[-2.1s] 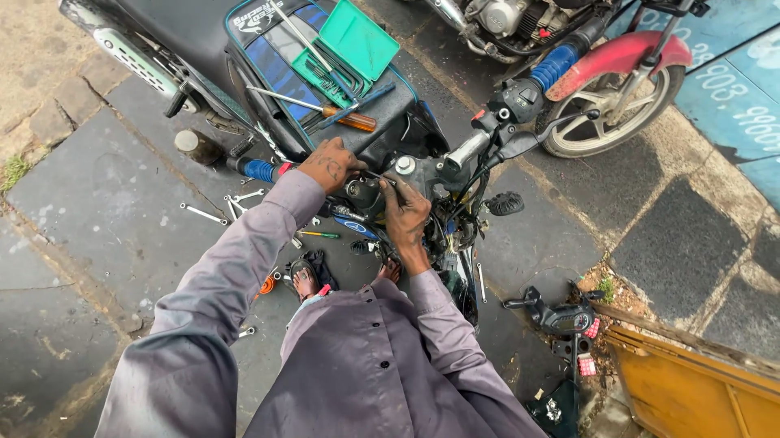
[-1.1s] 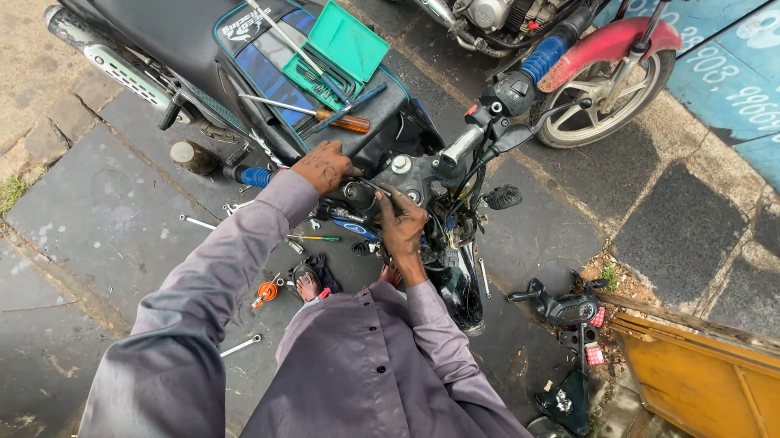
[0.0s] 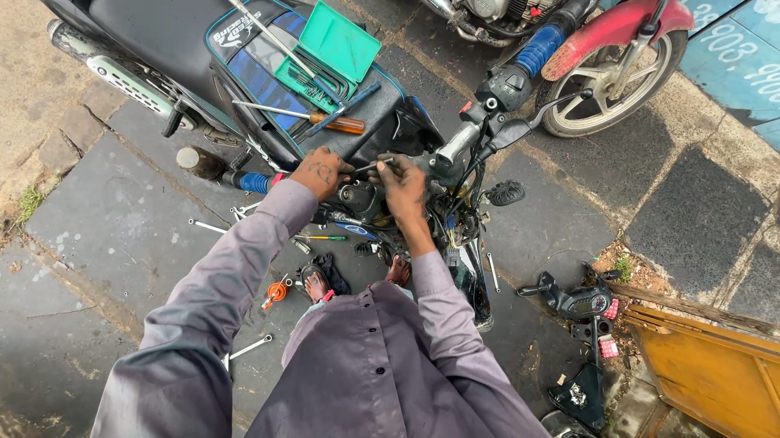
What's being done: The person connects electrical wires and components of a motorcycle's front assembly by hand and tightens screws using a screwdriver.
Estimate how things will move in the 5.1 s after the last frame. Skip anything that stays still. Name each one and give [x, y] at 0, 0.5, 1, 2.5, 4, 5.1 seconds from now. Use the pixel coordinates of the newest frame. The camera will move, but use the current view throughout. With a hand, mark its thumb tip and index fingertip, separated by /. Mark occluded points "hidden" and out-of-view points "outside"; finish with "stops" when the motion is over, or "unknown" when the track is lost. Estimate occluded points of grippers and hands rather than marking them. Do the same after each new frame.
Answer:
detachable handlebar with blue grip: [268, 183] [268, 183] [268, 183] [268, 183] [288, 175] [288, 179]
dark hex key: [366, 168] [364, 175] [364, 182] [344, 145] hidden [344, 147]
motorcycle front steering assembly: [439, 204] [439, 204] [439, 204] [402, 200] [414, 191] [414, 196]
left hand: [349, 177]/[353, 169] [348, 181]/[356, 173] [343, 176]/[355, 175] [360, 169]/[352, 160] [264, 158]/[250, 179] [266, 159]/[246, 184]
right hand: [381, 164]/[378, 157] [378, 179]/[377, 170] [379, 188]/[382, 176] [350, 152]/[346, 143] [356, 155]/[356, 161] [339, 157]/[337, 141]

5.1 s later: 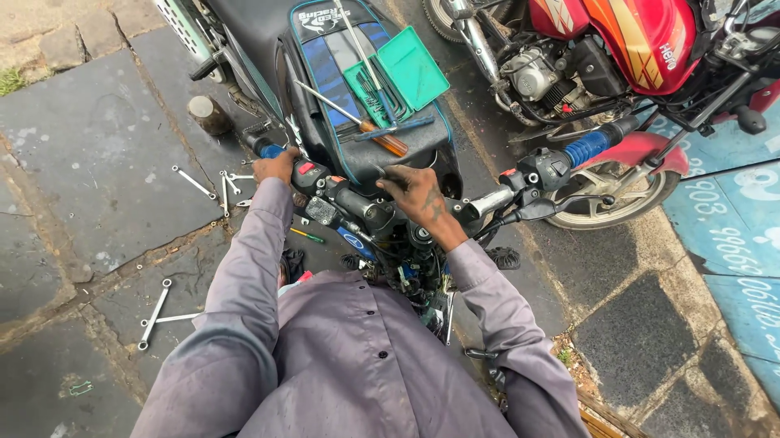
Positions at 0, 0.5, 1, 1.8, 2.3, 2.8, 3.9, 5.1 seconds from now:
dark hex key: [388, 178] [368, 183] [373, 185] [382, 190] [377, 186] [372, 183] [381, 174] [386, 187]
left hand: [297, 150]/[265, 165] [296, 149]/[261, 165] [297, 151]/[260, 166] [300, 152]/[267, 165] [294, 154]/[262, 168] [296, 158]/[261, 171] [292, 156]/[264, 170] [299, 145]/[285, 158]
right hand: [380, 184]/[383, 169] [373, 181]/[371, 181] [376, 177]/[375, 163] [377, 190]/[373, 183] [369, 151]/[366, 164] [368, 188]/[361, 188] [375, 186]/[368, 176] [381, 199]/[374, 187]

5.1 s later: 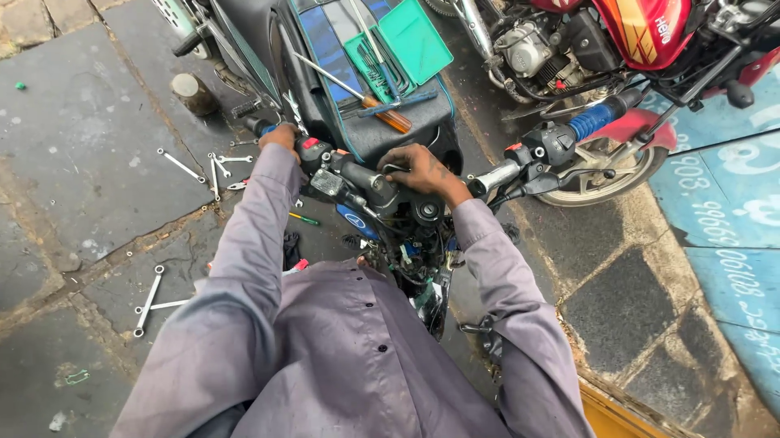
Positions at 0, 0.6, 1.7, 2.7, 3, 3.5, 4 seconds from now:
detachable handlebar with blue grip: [316, 153] [298, 182] [335, 270] hidden hidden hidden hidden
dark hex key: [392, 168] [431, 189] [399, 403] outside outside outside hidden
silver handlebar bolt: hidden [413, 190] [387, 394] outside outside outside hidden
motorcycle front steering assembly: [427, 219] [424, 228] [420, 257] [420, 257] [420, 257] [420, 257] hidden
left hand: [296, 125]/[282, 140] [272, 148]/[269, 155] [326, 238]/[336, 245] outside outside outside outside
right hand: [388, 180]/[380, 167] [422, 189]/[423, 176] [395, 399]/[398, 389] outside outside outside outside

